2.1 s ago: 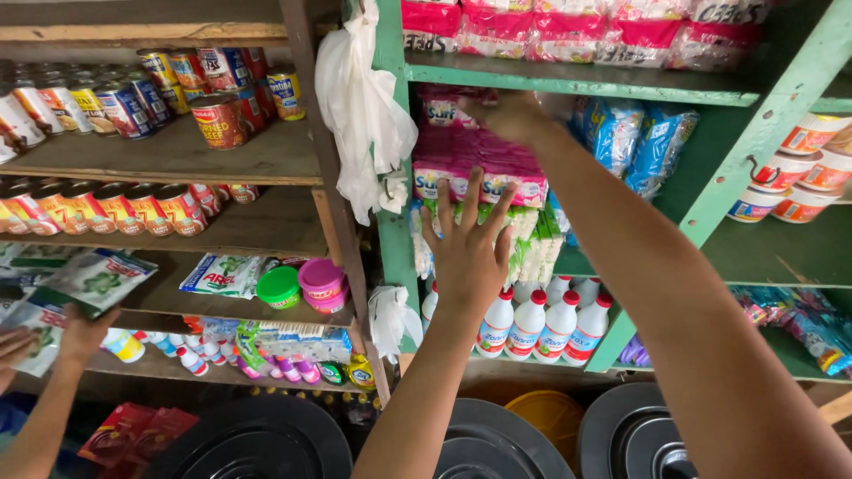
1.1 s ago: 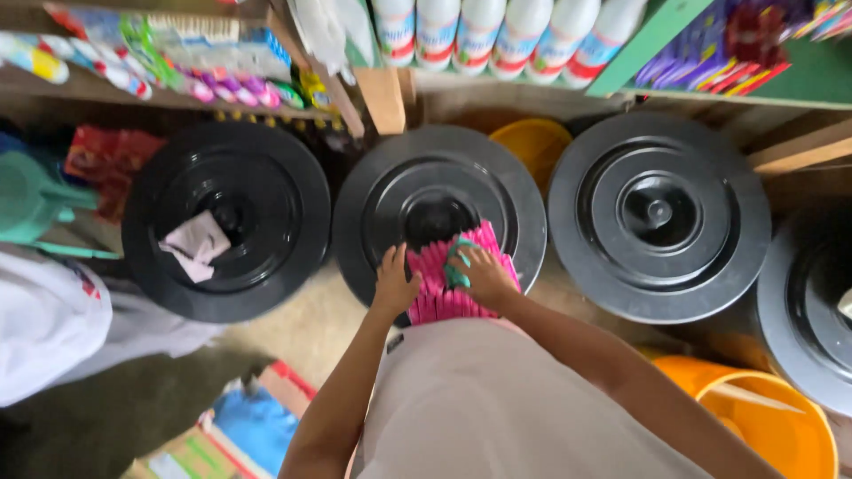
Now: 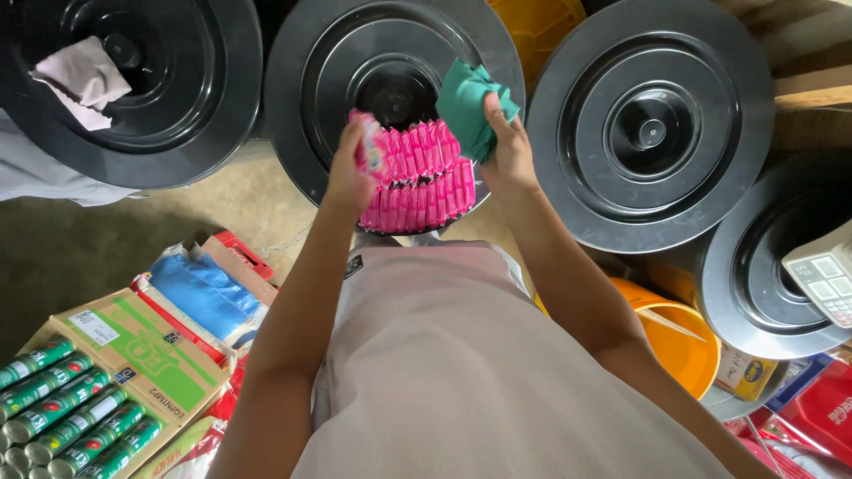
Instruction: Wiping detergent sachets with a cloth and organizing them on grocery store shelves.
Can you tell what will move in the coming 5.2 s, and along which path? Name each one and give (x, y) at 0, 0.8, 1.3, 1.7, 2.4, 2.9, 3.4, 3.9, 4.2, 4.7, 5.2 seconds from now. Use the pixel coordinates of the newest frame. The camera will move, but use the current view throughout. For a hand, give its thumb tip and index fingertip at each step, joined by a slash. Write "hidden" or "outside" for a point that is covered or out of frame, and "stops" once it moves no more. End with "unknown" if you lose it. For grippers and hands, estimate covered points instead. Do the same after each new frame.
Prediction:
green cloth: (471, 106) (427, 123) (443, 83) (419, 99) (415, 113) (452, 100) (455, 101) (503, 67) (452, 98) (469, 78) (464, 149)
pink Surf detergent sachet: (369, 146) (433, 77) (407, 118) (390, 99) (426, 70) (424, 110) (430, 162) (454, 128) (426, 141) (429, 110) (419, 124)
left hand: (355, 122)/(369, 120) (410, 60)/(443, 57) (396, 69)/(429, 70) (385, 56)/(421, 66) (400, 46)/(436, 84) (400, 46)/(459, 76) (442, 97)/(512, 91) (436, 85)/(489, 78) (427, 77)/(492, 62) (423, 62)/(470, 61) (413, 88)/(402, 81)
right hand: (493, 98)/(476, 86) (411, 147)/(426, 118) (404, 104)/(426, 80) (385, 120)/(403, 94) (387, 137)/(408, 112) (415, 142)/(441, 121) (427, 160)/(447, 135) (464, 124)/(487, 92) (432, 148)/(450, 118) (448, 97)/(469, 68) (446, 163)/(463, 133)

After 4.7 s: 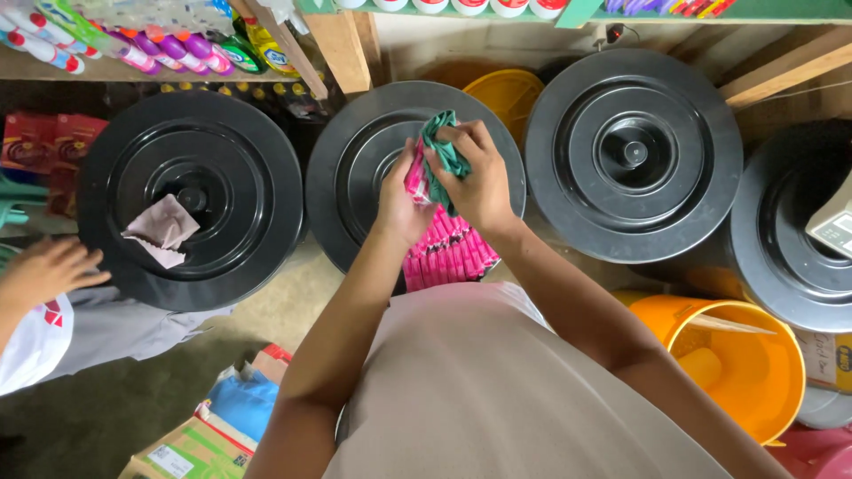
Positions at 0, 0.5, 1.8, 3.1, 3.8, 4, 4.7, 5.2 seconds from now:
green cloth: (445, 152) (460, 212) (442, 213) (442, 213) (442, 213) (442, 213) (439, 201) (493, 190)
pink Surf detergent sachet: (419, 173) (415, 191) outside outside hidden hidden hidden hidden
pink Surf detergent sachet: hidden hidden hidden hidden hidden hidden (397, 230) (393, 206)
left hand: (407, 142)/(439, 133) (404, 166)/(395, 165) outside outside outside (415, 142)/(408, 99) (411, 237)/(399, 233) (378, 211)/(383, 199)
right hand: (429, 155)/(438, 132) (444, 216)/(451, 190) outside outside (483, 76)/(485, 54) (455, 187)/(455, 169) (442, 212)/(443, 191) (512, 181)/(493, 173)

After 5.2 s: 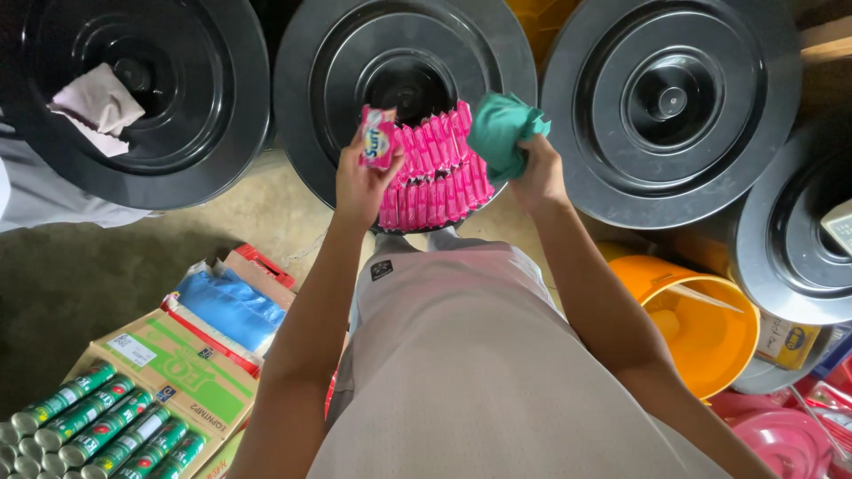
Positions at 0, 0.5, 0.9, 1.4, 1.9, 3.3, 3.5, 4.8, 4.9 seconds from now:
green cloth: (502, 132) (484, 106) (483, 114) (471, 105) (440, 149) (442, 115) (449, 124) (499, 99) (443, 139)
pink Surf detergent sachet: (378, 137) (458, 141) (456, 146) (443, 142) (449, 105) (413, 151) (419, 148) (455, 133) (440, 42)
left hand: (359, 142)/(367, 124) (449, 110)/(472, 82) (434, 112)/(478, 94) (429, 104)/(465, 79) (405, 104)/(445, 63) (389, 95)/(438, 77) (392, 93)/(446, 62) (434, 73)/(479, 43) (416, 64)/(464, 33)
right hand: (526, 136)/(507, 119) (474, 119)/(493, 90) (468, 128)/(492, 101) (454, 120)/(476, 95) (413, 178)/(429, 153) (412, 118)/(433, 100) (423, 134)/(439, 108) (476, 79)/(507, 62) (422, 130)/(453, 106)

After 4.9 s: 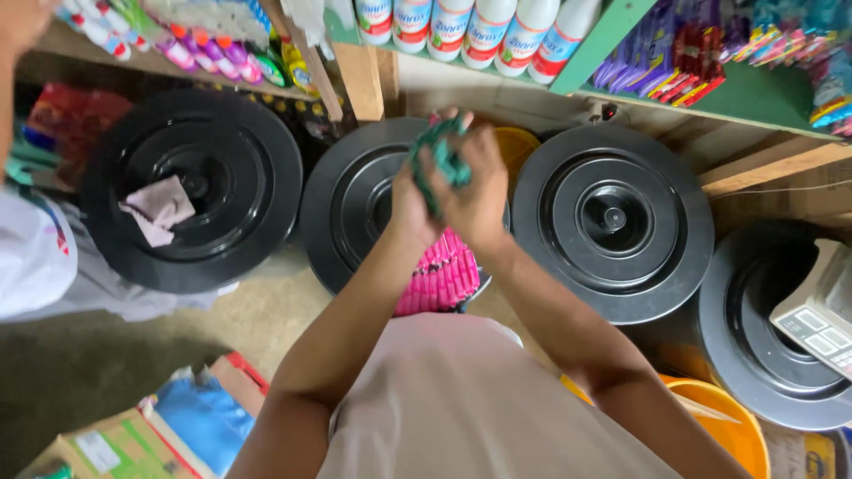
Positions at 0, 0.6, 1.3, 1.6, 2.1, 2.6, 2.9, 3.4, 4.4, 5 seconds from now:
green cloth: (441, 157) (381, 137) (339, 142) (339, 151) (445, 190) (408, 217) stops
pink Surf detergent sachet: (437, 126) (383, 175) (380, 120) (385, 130) (368, 157) (403, 171) (405, 163) outside outside hidden
left hand: (422, 138)/(451, 123) (382, 136)/(414, 121) (353, 116)/(393, 102) (359, 125)/(398, 110) (344, 135)/(377, 123) (393, 190)/(409, 133) (397, 177)/(422, 115) outside outside (409, 58)/(414, 3)
right hand: (428, 151)/(446, 136) (378, 133)/(396, 121) (332, 160)/(345, 139) (332, 169)/(346, 147) (459, 167)/(461, 180) (457, 189)/(447, 192) (417, 173)/(425, 135) outside outside (454, 175)/(454, 157)

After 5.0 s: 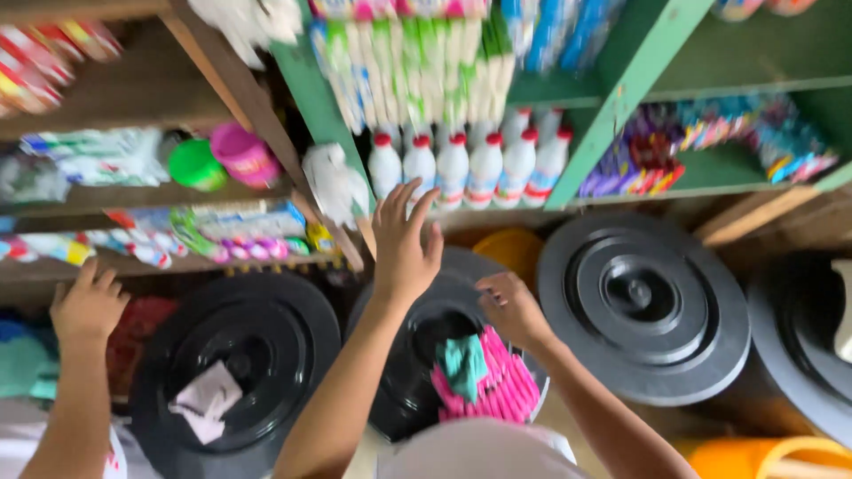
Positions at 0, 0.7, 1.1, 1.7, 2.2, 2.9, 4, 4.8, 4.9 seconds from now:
green cloth: (463, 363) (460, 338) (495, 324) (473, 297) (451, 295) (458, 262) (555, 251) (557, 247) (562, 230)
pink Surf detergent sachet: hidden (440, 369) (425, 366) (432, 333) (436, 286) (450, 311) (529, 282) (539, 281) (540, 280)
left hand: (432, 225)/(431, 189) (452, 384)/(441, 365) (434, 367)/(423, 358) (416, 324)/(430, 315) (434, 298)/(455, 286) (419, 284)/(466, 273) (517, 259)/(529, 248) (526, 251)/(543, 232) (521, 260)/(539, 249)
right hand: (484, 299)/(479, 283) (464, 371)/(466, 346) (522, 326)/(500, 323) (497, 310)/(488, 298) (441, 318)/(456, 296) (449, 269)/(462, 263) (550, 259)/(558, 256) (548, 262)/(554, 249) (550, 239)/(559, 233)

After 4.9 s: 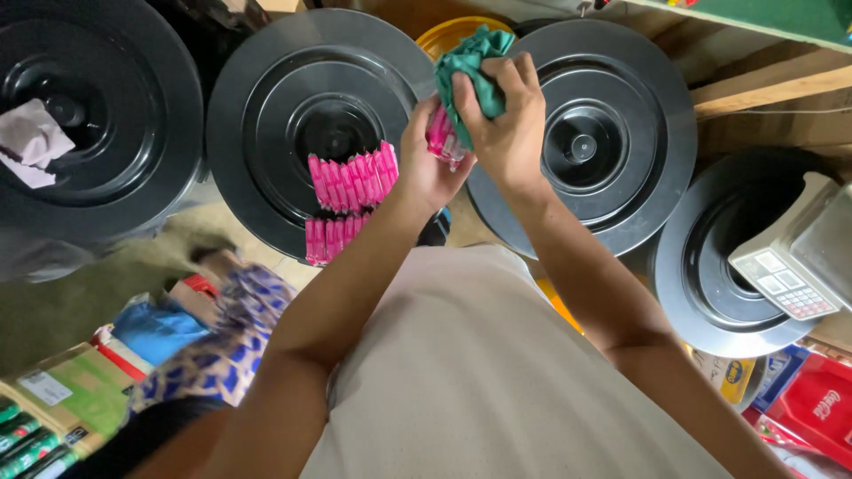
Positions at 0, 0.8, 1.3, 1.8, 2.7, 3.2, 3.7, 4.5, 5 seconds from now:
green cloth: (471, 77) (388, 154) (335, 197) (351, 212) stops
pink Surf detergent sachet: (443, 136) (306, 164) (258, 159) (191, 58) hidden hidden hidden hidden hidden
left hand: (427, 97)/(459, 87) (297, 145)/(306, 127) (254, 160)/(241, 111) (226, 64)/(247, 2) unknown
right hand: (457, 84)/(479, 76) (386, 146)/(399, 144) (342, 171)/(348, 152) (244, 86)/(224, 27) unknown

